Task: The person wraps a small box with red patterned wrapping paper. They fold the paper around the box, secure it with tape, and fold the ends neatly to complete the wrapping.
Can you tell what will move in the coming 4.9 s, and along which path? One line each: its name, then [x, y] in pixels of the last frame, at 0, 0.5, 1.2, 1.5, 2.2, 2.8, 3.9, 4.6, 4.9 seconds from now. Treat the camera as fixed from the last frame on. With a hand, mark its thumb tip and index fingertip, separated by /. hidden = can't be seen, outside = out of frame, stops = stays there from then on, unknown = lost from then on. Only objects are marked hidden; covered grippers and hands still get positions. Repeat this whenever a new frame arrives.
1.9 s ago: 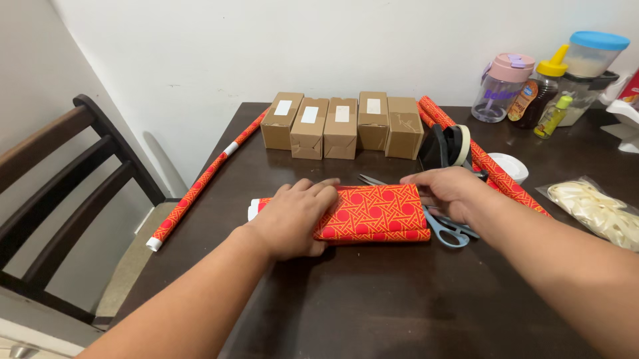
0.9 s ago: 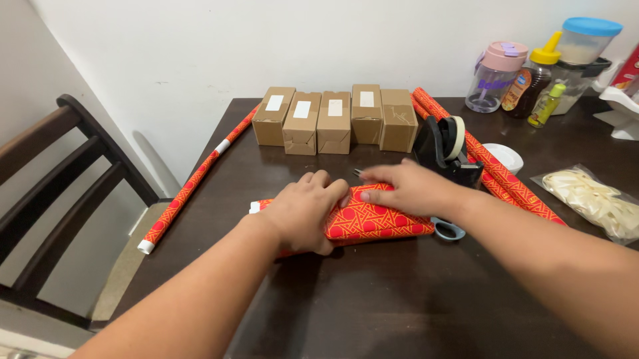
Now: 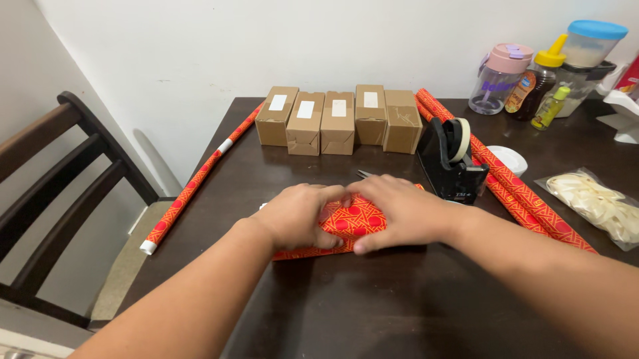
left hand: [335, 247]/[343, 205] [271, 195]/[287, 207] [264, 208]/[277, 203] [275, 197]/[283, 200] [334, 250]/[339, 196] [313, 246]/[325, 199] [321, 245]/[326, 199] [313, 243]/[329, 192] [312, 245]/[327, 192]
right hand: [360, 249]/[351, 190] [356, 244]/[340, 194] [361, 242]/[341, 195] [361, 242]/[344, 196] [357, 246]/[345, 201] [431, 205]/[422, 213] [407, 213]/[403, 221] [392, 203]/[385, 207] [397, 202]/[391, 205]

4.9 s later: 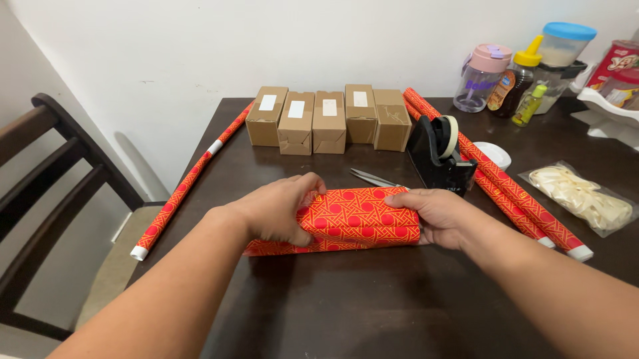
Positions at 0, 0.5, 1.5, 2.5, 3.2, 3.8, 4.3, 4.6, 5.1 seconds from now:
left hand: [308, 245]/[321, 191] [314, 243]/[319, 198] [317, 248]/[320, 203] [333, 243]/[326, 202] [340, 244]/[333, 204] [343, 246]/[337, 207] [340, 247]/[334, 210] [344, 249]/[325, 227] [338, 238]/[327, 220]
right hand: [391, 199]/[385, 203] [393, 197]/[386, 200] [347, 198]/[345, 194] [372, 237]/[347, 188] [353, 192]/[355, 191] [355, 197]/[354, 195] [364, 240]/[354, 200] [365, 239]/[356, 202] [397, 179]/[395, 170]

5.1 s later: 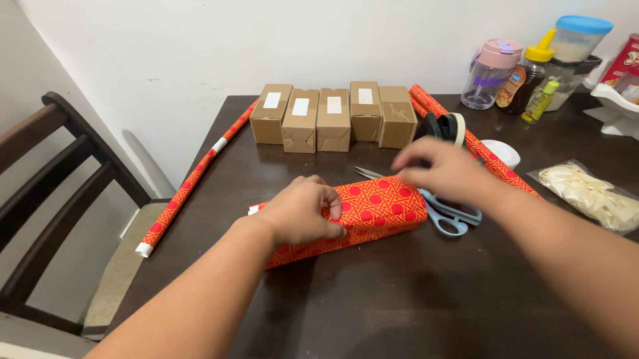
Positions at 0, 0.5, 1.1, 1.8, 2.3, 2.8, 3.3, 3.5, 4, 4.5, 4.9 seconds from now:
box in red patterned wrapping paper: [341, 218] [351, 219] [353, 218] [352, 218] [353, 219] [348, 216] [345, 233] [346, 236] stops
piece of clear tape: hidden hidden hidden [459, 165] [458, 166] [457, 176] [366, 197] [362, 201] stops
left hand: [341, 237]/[330, 219] [350, 238]/[341, 204] [351, 238]/[342, 208] [350, 240]/[339, 212] [351, 238]/[338, 202] [349, 229]/[331, 213] [356, 214]/[338, 213] [359, 216]/[342, 218] [353, 233]/[345, 221] [349, 220]/[340, 217] [350, 219]/[343, 216]
right hand: [401, 177]/[398, 168] [471, 160]/[477, 163] [460, 155]/[461, 162] [467, 162]/[465, 167] [464, 171]/[464, 181] [462, 176]/[464, 182] [376, 205]/[371, 190] [371, 214]/[364, 192] [369, 208]/[367, 196] [372, 200]/[368, 203] [367, 204]/[365, 206]

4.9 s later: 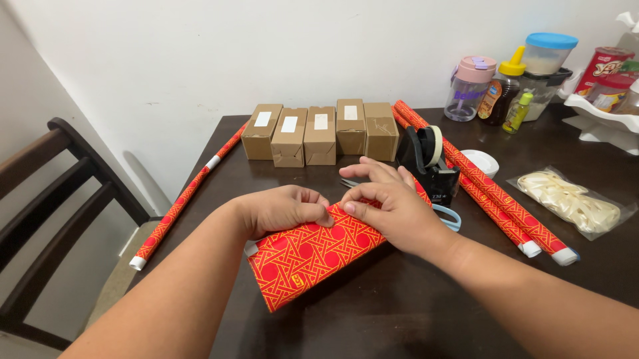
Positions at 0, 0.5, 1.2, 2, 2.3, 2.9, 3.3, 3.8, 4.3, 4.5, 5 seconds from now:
box in red patterned wrapping paper: [332, 240] [334, 242] [335, 243] [346, 230] [346, 228] [347, 229] [347, 228] [350, 227] [343, 220] stops
piece of clear tape: hidden hidden hidden hidden hidden hidden [446, 176] [445, 178] [450, 192] [431, 176] [357, 207]
left hand: [332, 224]/[326, 222] [330, 224]/[328, 223] [335, 234]/[329, 223] [333, 252]/[335, 207] [332, 252]/[337, 208] [332, 253]/[337, 210] [334, 252]/[339, 209] [339, 256]/[341, 213] [325, 249]/[337, 222] [326, 250]/[340, 213] [329, 244]/[342, 218]
right hand: [346, 209]/[346, 211] [345, 214]/[347, 210] [344, 212]/[357, 211] [447, 173]/[453, 163] [447, 165]/[452, 169] [450, 162]/[449, 166] [453, 179]/[449, 181] [449, 181]/[454, 195] [453, 189]/[462, 199] [436, 171]/[433, 178] [363, 202]/[362, 212]

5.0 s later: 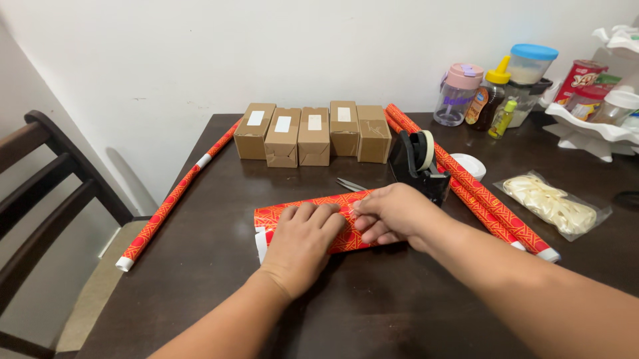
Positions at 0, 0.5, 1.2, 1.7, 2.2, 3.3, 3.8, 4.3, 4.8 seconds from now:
box in red patterned wrapping paper: [337, 223] [338, 222] [338, 223] [336, 220] [335, 216] [320, 221] [323, 222] [312, 218] [314, 219]
left hand: [326, 246]/[339, 221] [328, 239]/[338, 219] [328, 241]/[338, 221] [324, 243]/[334, 211] [320, 241]/[335, 188] [340, 246]/[340, 207] [362, 235]/[375, 210] [347, 228]/[367, 209] [348, 230]/[367, 211]
right hand: [359, 205]/[357, 214] [351, 204]/[356, 217] [347, 207]/[360, 218] [341, 204]/[362, 203] [349, 218]/[353, 195] [392, 210]/[389, 197] [395, 202]/[397, 192] [435, 179]/[440, 174] [431, 172]/[434, 179]

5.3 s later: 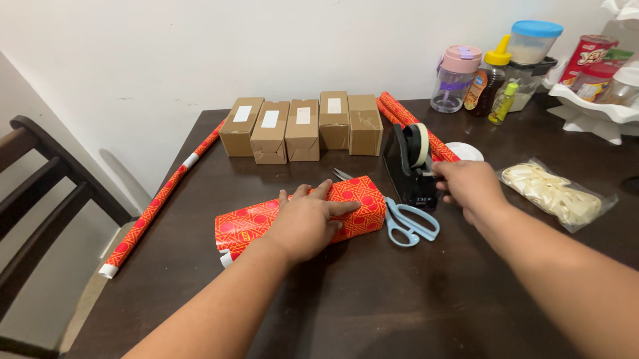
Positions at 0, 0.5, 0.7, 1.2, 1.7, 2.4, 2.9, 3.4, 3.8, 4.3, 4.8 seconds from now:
piece of clear tape: [429, 166] [432, 174] [433, 175] [432, 197] [379, 202] [372, 203] [369, 203] [384, 196] [378, 200] [372, 202] [368, 203]
left hand: [336, 228]/[357, 206] [337, 228]/[359, 205] [337, 229]/[359, 205] [338, 228]/[354, 205] [351, 219]/[364, 198] stops
right hand: [435, 167]/[435, 174] [439, 181]/[435, 187] [438, 182]/[435, 191] [433, 196]/[439, 204] [382, 198]/[385, 211] [377, 199]/[382, 211] [372, 203]/[390, 214] [392, 190]/[389, 198] [383, 198]/[381, 204] [376, 199]/[380, 210] [372, 203]/[383, 207]

